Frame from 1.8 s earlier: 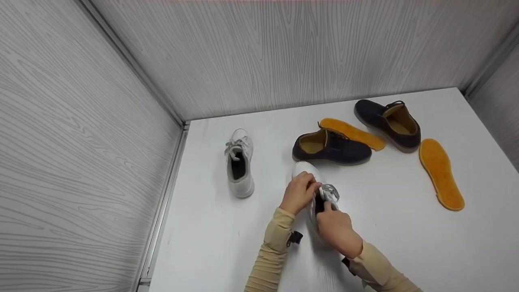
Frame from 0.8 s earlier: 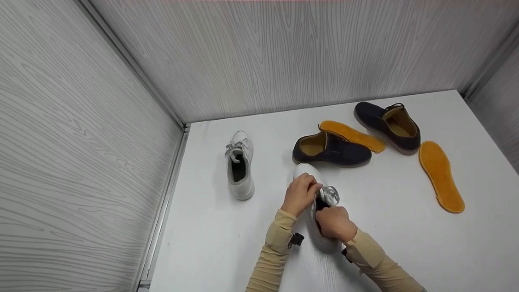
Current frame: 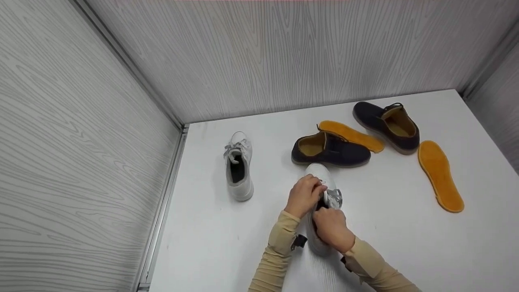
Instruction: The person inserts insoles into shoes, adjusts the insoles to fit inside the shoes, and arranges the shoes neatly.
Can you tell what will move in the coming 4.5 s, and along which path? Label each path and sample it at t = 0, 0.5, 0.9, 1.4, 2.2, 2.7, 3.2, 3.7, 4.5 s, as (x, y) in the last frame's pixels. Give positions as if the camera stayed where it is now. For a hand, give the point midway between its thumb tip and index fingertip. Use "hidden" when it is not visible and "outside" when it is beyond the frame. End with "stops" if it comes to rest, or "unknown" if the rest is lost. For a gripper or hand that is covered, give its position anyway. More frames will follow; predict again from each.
white sneaker: (323, 200) (321, 205) (320, 206) (321, 206) (302, 199) (286, 188) (278, 168) (271, 162) (270, 161)
left hand: (320, 183) (315, 185) (309, 203) (308, 209) (289, 200) (272, 189) (264, 166) (260, 157) (258, 156)
right hand: (317, 218) (328, 211) (329, 207) (331, 211) (311, 205) (295, 195) (287, 170) (280, 160) (275, 158)

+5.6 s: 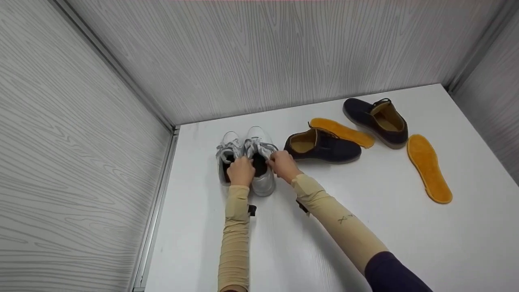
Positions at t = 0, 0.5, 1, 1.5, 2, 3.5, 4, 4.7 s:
navy blue shoe: (323, 147) (323, 147) (323, 147) (323, 147) (334, 148) (326, 146) stops
left hand: (247, 158) (247, 157) (247, 153) (270, 137) (287, 135) (289, 134) (288, 135) (288, 140)
right hand: (265, 160) (267, 159) (276, 149) (294, 139) (306, 140) (303, 156) stops

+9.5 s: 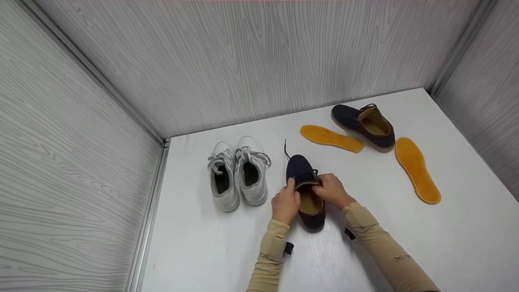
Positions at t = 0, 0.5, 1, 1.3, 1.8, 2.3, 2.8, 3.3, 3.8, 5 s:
orange insole: (331, 139) (331, 139) (331, 139) (331, 139) (331, 139) (331, 139) (333, 141) (336, 151) (325, 152) (310, 171)
left hand: (291, 183) (290, 184) (294, 175) (296, 166) (309, 161) (311, 157) (314, 158) (312, 159) (301, 148) (293, 149)
right hand: (313, 183) (312, 183) (313, 171) (317, 163) (329, 157) (339, 149) (343, 151) (336, 158) (322, 153) (303, 169)

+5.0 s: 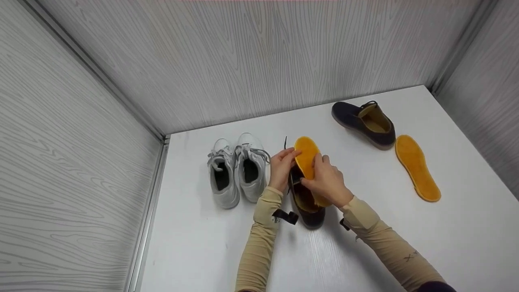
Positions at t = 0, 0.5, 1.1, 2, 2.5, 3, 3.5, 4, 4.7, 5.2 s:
navy blue shoe: (302, 190) (302, 190) (302, 190) (300, 182) (303, 181) stops
orange insole: (310, 168) (312, 172) (312, 175) (317, 205) (314, 212) (305, 210) (305, 213) (301, 196) (304, 194) hidden
left hand: (293, 146) (295, 149) (292, 153) (298, 176) stops
right hand: (303, 167) (306, 168) (305, 171) (308, 197) (307, 204) (299, 193) (299, 195) (300, 199) (300, 203) (296, 190)

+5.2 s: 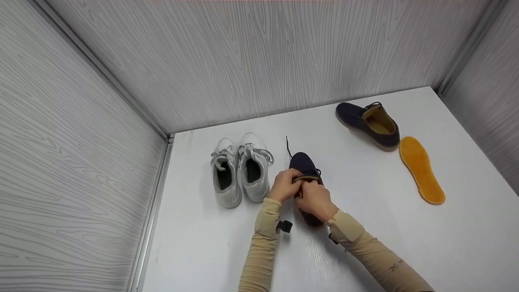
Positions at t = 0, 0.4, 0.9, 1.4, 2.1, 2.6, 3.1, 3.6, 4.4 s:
navy blue shoe: (307, 180) (307, 180) (306, 180) (306, 181) (307, 184) (307, 184) (307, 184) (303, 178) (287, 158)
orange insole: hidden hidden hidden (303, 194) (309, 196) (309, 196) (309, 196) (305, 189) (289, 168)
left hand: (299, 175) (299, 175) (300, 176) (299, 175) (295, 197) (294, 199) (297, 200) (291, 191) (276, 170)
right hand: (298, 190) (298, 188) (299, 189) (301, 192) (320, 196) (320, 197) (319, 196) (315, 188) (298, 166)

